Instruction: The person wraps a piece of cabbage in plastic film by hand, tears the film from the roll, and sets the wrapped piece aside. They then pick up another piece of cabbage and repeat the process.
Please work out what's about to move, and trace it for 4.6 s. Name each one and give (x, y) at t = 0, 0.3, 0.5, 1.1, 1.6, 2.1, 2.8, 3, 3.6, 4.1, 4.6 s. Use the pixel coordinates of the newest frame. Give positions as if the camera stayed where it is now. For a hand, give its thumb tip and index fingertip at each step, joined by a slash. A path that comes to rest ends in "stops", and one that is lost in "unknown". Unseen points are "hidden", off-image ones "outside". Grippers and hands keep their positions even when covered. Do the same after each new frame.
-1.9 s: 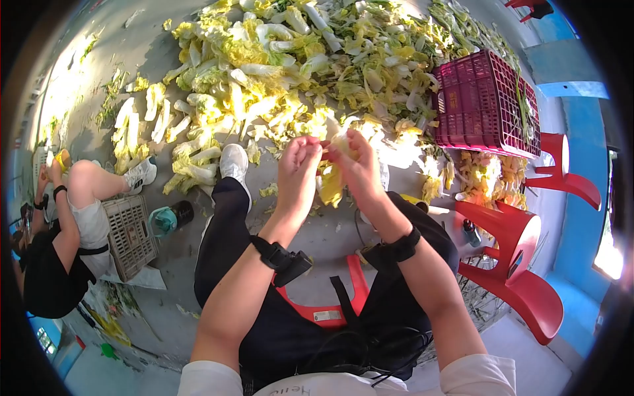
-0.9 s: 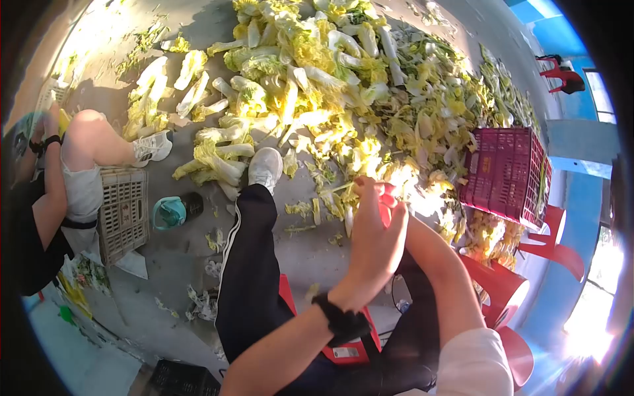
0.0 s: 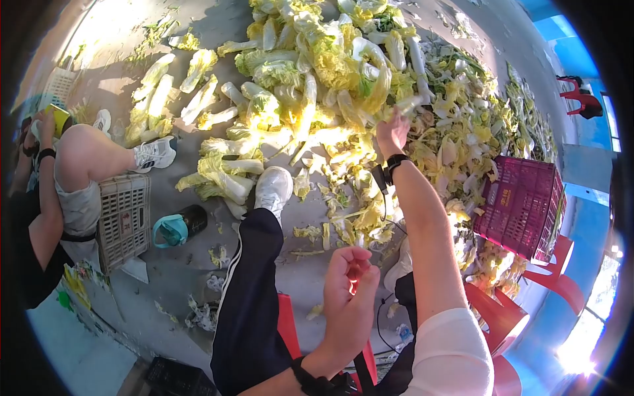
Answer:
large cabbage leaf with broad white stalk: (350, 109) (350, 109) (350, 109) (329, 114) (357, 116) (466, 298) (469, 284) (480, 276) (478, 276) (453, 284) (496, 252)
left hand: (377, 271)/(369, 255) (387, 268)/(378, 253) (386, 267)/(379, 252) (375, 269)/(369, 256) (395, 269)/(387, 255) (444, 297)/(446, 274) (462, 278)/(451, 278) (466, 275)/(458, 268) (481, 275)/(472, 260) (465, 268)/(447, 263) (521, 226)/(509, 233)
right hand: (384, 122)/(394, 107) (356, 140)/(352, 117) (332, 141)/(328, 122) (323, 127)/(343, 121) (359, 115)/(362, 117) (492, 291)/(478, 271) (463, 286)/(463, 270) (477, 277)/(474, 264) (473, 280)/(466, 260) (456, 284)/(450, 259) (387, 343)/(382, 339)

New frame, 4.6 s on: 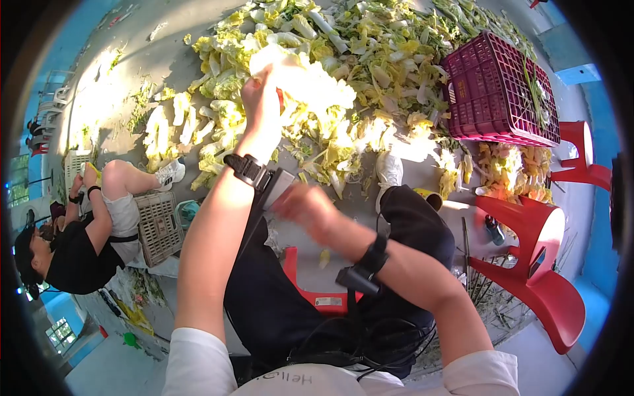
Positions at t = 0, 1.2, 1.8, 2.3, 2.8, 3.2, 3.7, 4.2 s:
large cabbage leaf with broad white stalk: (302, 89) (317, 137) (312, 122) (309, 149) (334, 148) (333, 163) (328, 158) (328, 157)
left hand: (278, 63)/(290, 72) (310, 118)/(315, 118) (303, 123)/(305, 131) (291, 116)/(298, 117) (325, 131)/(324, 131) (322, 130)/(324, 135) (316, 124)/(320, 136) (312, 121)/(319, 134)
right hand: (286, 201)/(279, 198) (317, 127)/(321, 129) (320, 134)/(330, 113) (317, 164)/(318, 142) (338, 125)/(339, 124) (330, 125)/(328, 130) (328, 128)/(327, 134) (328, 121)/(325, 128)

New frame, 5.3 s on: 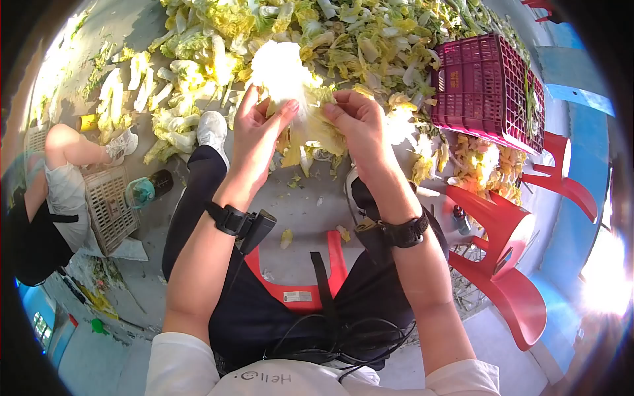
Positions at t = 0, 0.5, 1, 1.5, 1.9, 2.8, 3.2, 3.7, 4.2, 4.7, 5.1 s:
large cabbage leaf with broad white stalk: (290, 97) (273, 88) (267, 87) (234, 83) (285, 88) (307, 95) (304, 83) (302, 75) (305, 75) (316, 77) (318, 78)
left hand: (297, 105)/(279, 80) (298, 107)/(268, 74) (299, 108)/(265, 75) (267, 95)/(250, 87) (313, 113)/(292, 84) (319, 123)/(312, 98) (310, 112)/(304, 92) (304, 109)/(298, 95) (309, 113)/(297, 91) stops
right hand: (326, 104)/(324, 98) (305, 120)/(307, 115) (312, 117)/(314, 115) (308, 127)/(304, 120) (402, 87)/(405, 78) (324, 118)/(322, 93) (317, 110)/(321, 100) (312, 107)/(313, 114) (312, 110)/(312, 118) (316, 114)/(313, 118) (317, 114)/(313, 121)

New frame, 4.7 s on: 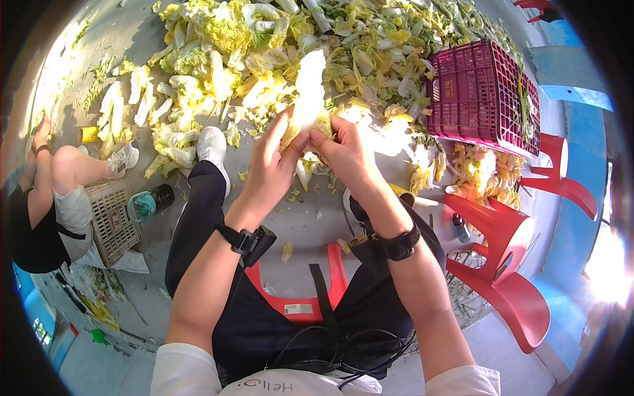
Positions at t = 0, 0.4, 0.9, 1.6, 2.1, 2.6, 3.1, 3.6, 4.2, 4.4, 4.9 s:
large cabbage leaf with broad white stalk: (310, 96) (312, 97) (307, 118) (304, 102) (301, 116) (303, 108) (301, 111) (300, 114) (286, 109) (252, 98) (291, 112)
left hand: (305, 136)/(299, 110) (303, 132)/(296, 108) (300, 128)/(303, 125) (298, 126)/(293, 122) (303, 131)/(303, 130) (298, 127)/(287, 133) (293, 132)/(285, 130) (294, 124)/(300, 129) (291, 126)/(288, 122) (261, 114)/(257, 109) (300, 131)/(294, 120)
right hand: (311, 132)/(308, 136) (312, 132)/(309, 138) (317, 134)/(318, 134) (306, 134)/(302, 142) (312, 143)/(311, 144) (318, 138)/(319, 149) (349, 108)/(341, 118) (311, 138)/(311, 142) (299, 153)/(301, 151) (294, 181)/(297, 185) (352, 106)/(348, 96)

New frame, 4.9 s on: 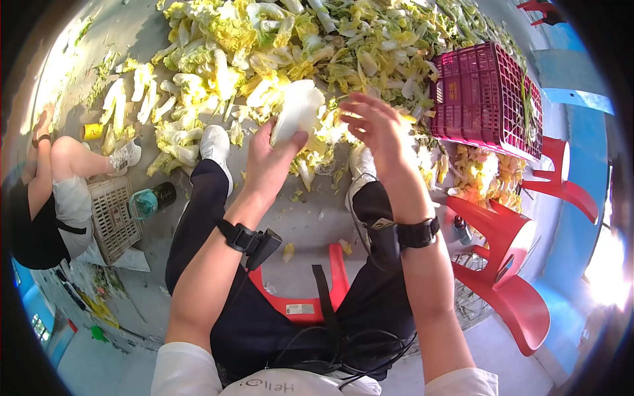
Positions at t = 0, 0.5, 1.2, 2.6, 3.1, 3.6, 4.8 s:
large cabbage leaf with broad white stalk: (297, 111) (311, 113) (315, 122) (326, 115) (337, 106) (339, 106) (347, 99)
left hand: (306, 131)/(299, 120) (319, 140)/(314, 125) (306, 141)/(295, 123) (313, 138)/(311, 141) (326, 148)/(316, 149) (319, 138)/(315, 156) (252, 111)/(265, 122)
right hand: (358, 107)/(354, 96) (323, 131)/(328, 113) (329, 148)/(329, 125) (318, 138)/(343, 106) (320, 132)/(347, 100) (319, 130)/(347, 99) (357, 122)/(353, 108)

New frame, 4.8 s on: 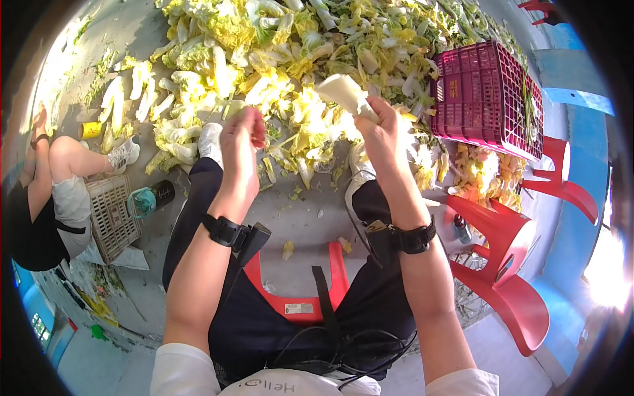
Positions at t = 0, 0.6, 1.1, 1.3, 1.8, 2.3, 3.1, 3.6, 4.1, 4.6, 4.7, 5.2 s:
large cabbage leaf with broad white stalk: (347, 96) (304, 128) (348, 88) (305, 122) (314, 141) (317, 154) (326, 124) (331, 153) (391, 123) (337, 113) (334, 114) (313, 115)
left hand: (249, 108)/(262, 119) (316, 153)/(304, 158) (315, 135)/(311, 127) (290, 116)/(296, 122) (306, 124)/(301, 125) (301, 125)/(304, 128) (257, 110)/(265, 119) (289, 119)/(292, 120) (292, 119)/(295, 115) (327, 150)/(323, 150) (323, 147)/(319, 149) (310, 130)/(308, 133)
right hand: (357, 119)/(353, 106) (321, 143)/(319, 141) (351, 108)/(349, 108) (309, 143)/(307, 143) (307, 135)/(314, 134) (312, 130)/(308, 135) (345, 105)/(335, 102) (323, 120)/(324, 116) (413, 90)/(412, 84) (342, 109)/(345, 88) (338, 112)/(340, 92) (317, 126)/(321, 113)

